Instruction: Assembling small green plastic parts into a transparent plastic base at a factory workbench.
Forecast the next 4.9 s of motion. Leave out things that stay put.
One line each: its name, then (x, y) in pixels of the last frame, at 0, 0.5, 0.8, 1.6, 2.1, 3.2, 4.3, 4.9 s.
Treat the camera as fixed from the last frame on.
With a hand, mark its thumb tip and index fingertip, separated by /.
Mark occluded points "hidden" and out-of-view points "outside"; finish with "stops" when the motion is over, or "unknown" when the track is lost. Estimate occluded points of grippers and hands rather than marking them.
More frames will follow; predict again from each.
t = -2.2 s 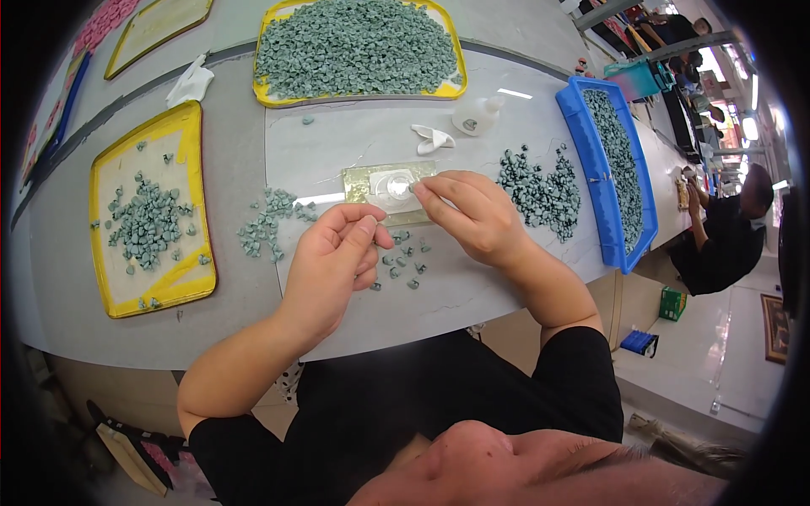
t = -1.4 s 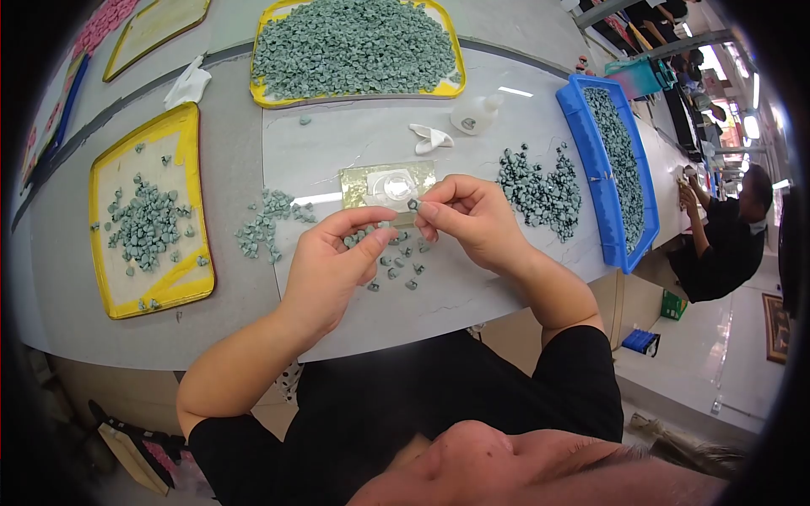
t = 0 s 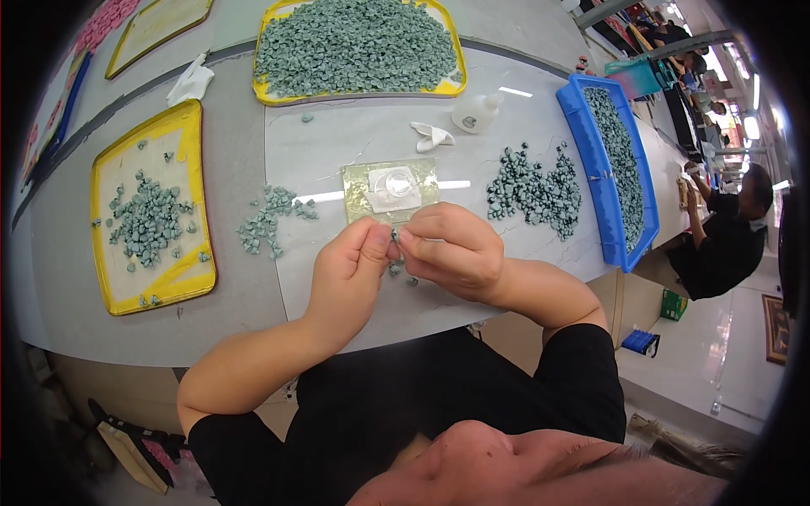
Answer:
small green plastic part: hidden hidden hidden hidden hidden hidden (442, 191) (413, 184)
left hand: (382, 228)/(390, 256) (387, 232)/(402, 251) (389, 235)/(401, 250) (406, 254)/(396, 262) (374, 240)/(387, 225) (409, 244)/(417, 238) (392, 223)/(395, 219) (377, 217)/(380, 231)
right hand: (408, 246)/(406, 237) (417, 235)/(411, 219) (416, 238)/(410, 223) (440, 232)/(431, 219) (462, 247)/(458, 236) (521, 207)/(516, 196) (457, 206)/(450, 190) (438, 206)/(427, 186)

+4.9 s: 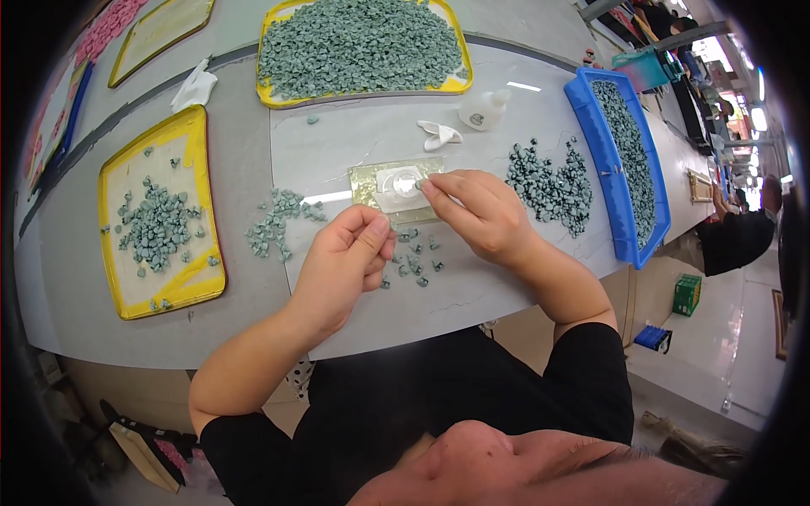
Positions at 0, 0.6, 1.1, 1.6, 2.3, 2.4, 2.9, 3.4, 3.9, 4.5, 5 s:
small green plastic part: (419, 185) (418, 191) (420, 201) (409, 228) (402, 232) (403, 231) (417, 238) hidden hidden hidden hidden
small green plastic part: hidden hidden hidden hidden hidden hidden hidden hidden (453, 190) (454, 191) (428, 183)
left hand: (383, 219)/(386, 233) (388, 229)/(388, 227) (382, 218)/(388, 233) (394, 225)/(399, 242) (392, 238)/(388, 248) (393, 237)/(388, 248) (406, 242)/(396, 256) (378, 236)/(383, 219) (372, 213)/(382, 221) (380, 205)/(394, 199) (380, 207)/(388, 207)
right hand: (446, 206)/(433, 186) (430, 200)/(429, 191) (431, 211)/(430, 203) (428, 239)/(423, 227) (416, 241)/(415, 230) (415, 240)/(414, 231) (444, 237)/(437, 225) (522, 157)/(519, 150) (463, 198)/(459, 180) (473, 215)/(462, 197) (453, 206)/(439, 185)

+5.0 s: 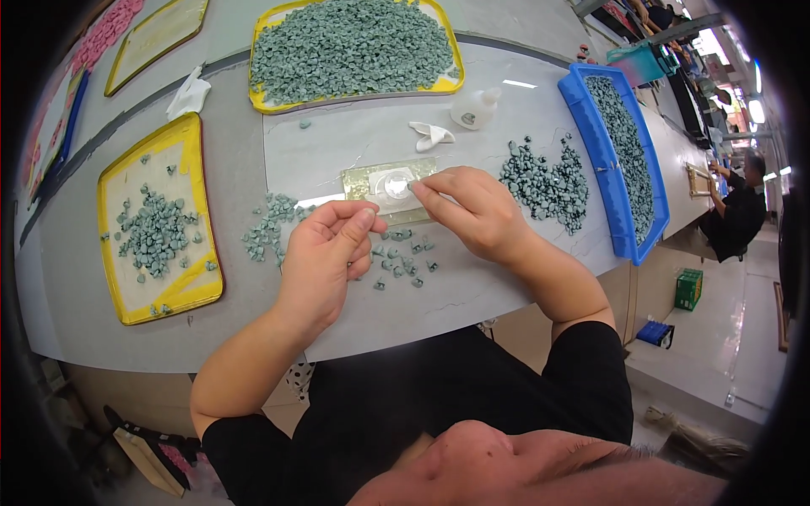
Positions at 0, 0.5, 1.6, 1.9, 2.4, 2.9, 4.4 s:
small green plastic part: (411, 185) (410, 188) (395, 237) (392, 241) (391, 237) hidden hidden
left hand: (363, 211)/(372, 210) (350, 209)/(363, 240) (378, 234)/(390, 261) (375, 243)/(388, 262) (385, 247)/(388, 259) (382, 243)/(390, 247) (376, 217)/(389, 205)
right hand: (438, 208)/(421, 186) (429, 199)/(423, 186) (411, 250)/(408, 239) (406, 253)/(405, 244) (403, 247)/(403, 241) (508, 151)/(504, 139) (448, 189)/(446, 175)

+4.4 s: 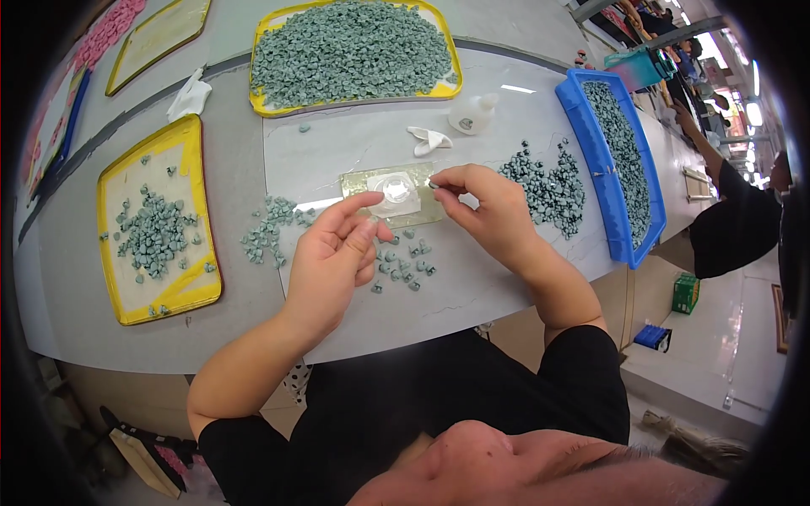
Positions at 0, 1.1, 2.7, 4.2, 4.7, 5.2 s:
small green plastic part: (432, 183) (390, 194) (372, 246) (399, 262) hidden hidden
left hand: (371, 221)/(383, 209) (350, 225)/(355, 245) (357, 238)/(354, 275) (395, 254)/(377, 275) (453, 254)/(461, 253) (497, 269)/(503, 274)
right hand: (441, 193)/(440, 180) (416, 213)/(402, 195) (393, 268)/(384, 251) (409, 269)/(403, 254) (551, 187)/(548, 181) (572, 236)/(570, 223)

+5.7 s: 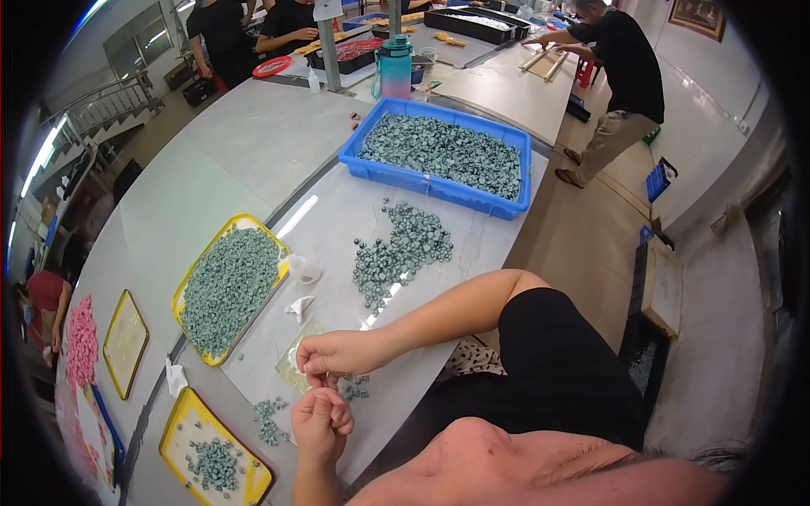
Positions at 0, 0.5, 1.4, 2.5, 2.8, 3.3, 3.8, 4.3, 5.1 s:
small green plastic part: hidden hidden hidden (256, 365) (259, 381) (250, 371) (248, 373) (252, 378) (253, 397)
left hand: (314, 390)/(333, 400) (299, 393)/(316, 403) (291, 405)/(305, 413) (252, 396)/(260, 386) (252, 396)/(259, 388) (255, 396)/(259, 385) (246, 395)/(249, 395) (241, 395)/(253, 405) (244, 396)/(257, 406)
right hand: (308, 370)/(306, 374) (284, 385)/(282, 383) (271, 393)/(269, 389) (258, 363)/(252, 362) (264, 380)/(258, 376) (267, 371)/(250, 370) (265, 372)/(247, 371) (256, 379)/(257, 377) (264, 394)/(253, 396)

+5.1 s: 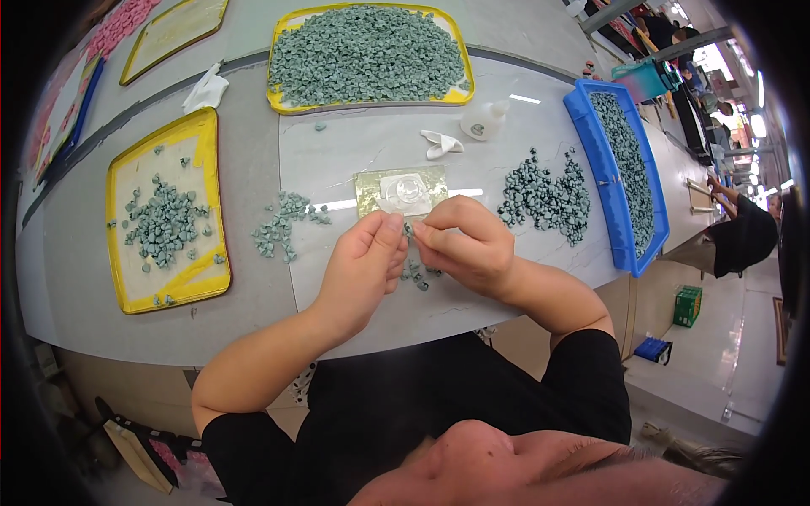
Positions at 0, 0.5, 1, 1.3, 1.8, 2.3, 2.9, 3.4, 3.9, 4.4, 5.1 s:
small green plastic part: hidden hidden hidden hidden (486, 259) (453, 246) (461, 240) (454, 188) (424, 192) (414, 193) (401, 224)
left hand: (395, 215)/(399, 247) (388, 220)/(387, 248) (413, 228)/(421, 212) (453, 233)/(465, 244) (476, 254)/(487, 261) (438, 240)/(448, 249) (439, 242)/(444, 229) (394, 213)/(389, 240) (383, 223)/(393, 230) (381, 228)/(385, 219) (373, 222)/(387, 252)
right hand: (424, 238)/(422, 233) (426, 230)/(419, 214) (538, 181)/(536, 172) (557, 190)/(555, 180) (501, 270)/(491, 248) (467, 263)/(470, 248) (475, 259)/(475, 248) (470, 207)/(466, 190) (447, 213)/(436, 192) (440, 212)/(427, 193) (412, 228)/(415, 231)

